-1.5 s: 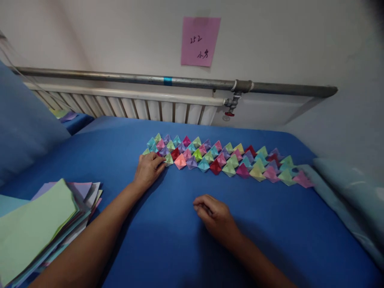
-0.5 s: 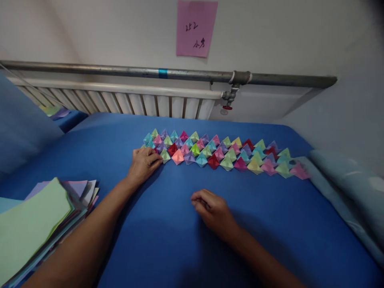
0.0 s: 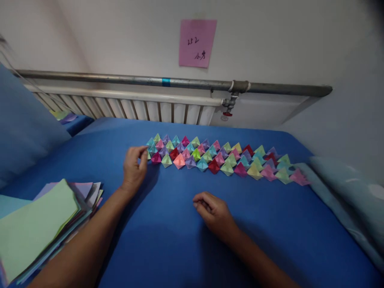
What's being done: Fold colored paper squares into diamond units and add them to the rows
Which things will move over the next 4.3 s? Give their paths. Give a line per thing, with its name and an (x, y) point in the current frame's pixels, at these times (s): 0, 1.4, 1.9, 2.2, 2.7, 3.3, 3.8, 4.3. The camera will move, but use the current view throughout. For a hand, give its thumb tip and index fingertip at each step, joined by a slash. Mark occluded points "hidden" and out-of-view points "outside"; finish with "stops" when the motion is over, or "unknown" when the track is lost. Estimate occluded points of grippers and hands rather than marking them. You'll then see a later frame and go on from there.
left hand: (148, 153)/(153, 149) (222, 230)/(226, 222) (198, 199)/(199, 193) (182, 188)/(183, 185) (183, 192)/(183, 189) (182, 195)/(183, 192) (183, 193)/(184, 191) (177, 193)/(179, 190)

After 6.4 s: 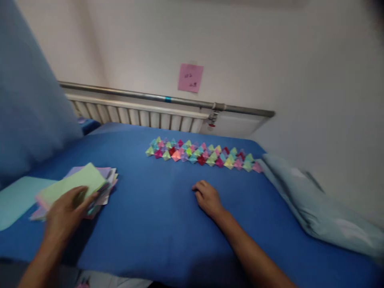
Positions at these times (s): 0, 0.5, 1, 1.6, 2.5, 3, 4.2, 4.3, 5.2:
light green paper square: (73, 185) hidden hidden (173, 216) (171, 217) (183, 229) (188, 230) stops
right hand: (198, 191)/(191, 191) (199, 192)/(191, 191) (198, 192)/(191, 192) (204, 202)/(196, 200) (193, 233)/(182, 232) (197, 241)/(183, 235) (213, 239)/(212, 220) (213, 238)/(213, 218) (211, 237)/(207, 237)

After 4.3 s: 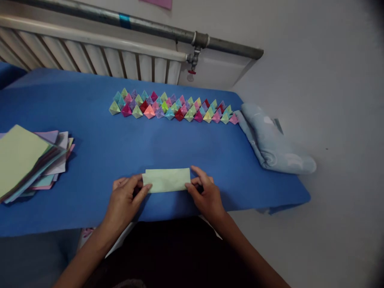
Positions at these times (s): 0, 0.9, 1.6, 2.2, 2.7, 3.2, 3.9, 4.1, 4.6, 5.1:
light green paper square: (167, 180) (167, 180) (167, 181) (169, 178) (168, 180) (167, 185) (168, 185) (166, 184) (166, 202) (168, 201)
left hand: (149, 183)/(147, 180) (151, 181)/(147, 171) (151, 181)/(147, 171) (153, 185)/(171, 178) (166, 196)/(178, 187) (136, 206)/(149, 193) (161, 205)/(167, 201) (160, 207)/(166, 200) (167, 219)/(172, 216) (169, 219)/(172, 217)
right hand: (188, 182)/(188, 167) (186, 182)/(183, 183) (186, 181)/(183, 181) (188, 181)/(183, 181) (178, 205)/(176, 189) (183, 198)/(182, 196) (185, 179)/(184, 176) (184, 182)/(180, 175) (182, 207)/(178, 195) (191, 216)/(186, 211)

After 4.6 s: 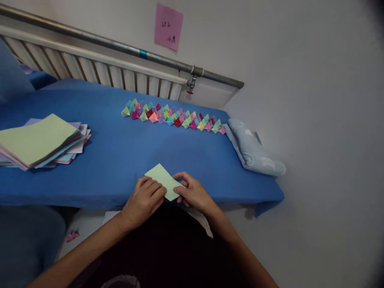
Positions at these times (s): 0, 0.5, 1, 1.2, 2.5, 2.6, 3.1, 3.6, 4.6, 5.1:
light green paper square: (163, 181) (165, 181) (163, 177) (163, 177) (165, 178) (164, 178) (164, 177) (163, 180) (174, 184) (168, 184)
left hand: (163, 192)/(167, 191) (164, 193)/(167, 193) (165, 190)/(165, 190) (165, 189)/(164, 190) (164, 185)/(159, 189) (164, 185)/(159, 189) (162, 187)/(170, 183) (146, 196)/(159, 190) (167, 182)/(166, 187) (160, 186)/(167, 188)
right hand: (176, 186)/(173, 178) (183, 196)/(179, 192) (185, 190)/(182, 193) (184, 190)/(181, 191) (184, 188)/(184, 193) (184, 188)/(184, 192) (186, 189)/(182, 190) (184, 190)/(180, 188) (176, 189)/(177, 169) (167, 177)/(161, 166)

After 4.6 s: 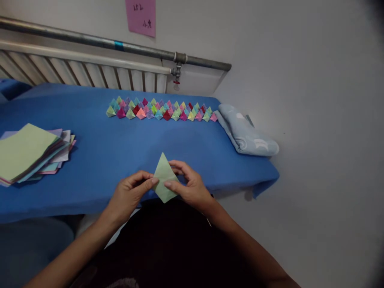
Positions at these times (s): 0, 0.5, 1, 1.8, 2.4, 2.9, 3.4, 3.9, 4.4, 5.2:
light green paper square: (164, 178) (161, 179) (163, 178) (161, 173) (161, 173) (161, 173) (160, 172) (158, 168) (156, 169) (161, 186)
left hand: (157, 178)/(157, 182) (152, 183)/(160, 183) (159, 189)/(162, 185) (158, 184)/(160, 184) (158, 179)/(157, 182) (150, 185)/(165, 178) (147, 188)/(156, 181) (149, 176)/(147, 171) (148, 174)/(147, 177) (151, 185)/(150, 190)
right hand: (166, 183)/(166, 163) (159, 172)/(152, 162) (176, 179)/(171, 175) (179, 177)/(177, 179) (179, 174)/(178, 178) (178, 175)/(172, 174) (169, 176)/(168, 169) (165, 175)/(171, 178) (170, 165)/(170, 166) (160, 168)/(160, 161)

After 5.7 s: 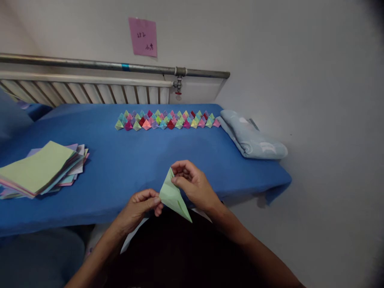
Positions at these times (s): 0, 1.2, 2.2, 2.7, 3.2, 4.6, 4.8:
light green paper square: (173, 196) (176, 198) (169, 203) (164, 200) (167, 204) (169, 188) (169, 189)
left hand: (161, 197)/(159, 203) (164, 197)/(161, 202) (166, 186)/(164, 196) (161, 186)/(155, 195) (163, 187)/(159, 200) (159, 195)/(167, 195) (162, 198)/(166, 195)
right hand: (173, 178)/(172, 169) (170, 196)/(168, 179) (169, 197)/(163, 193) (181, 201)/(172, 181) (166, 191)/(172, 197) (175, 182)/(172, 185) (180, 192)/(172, 186)

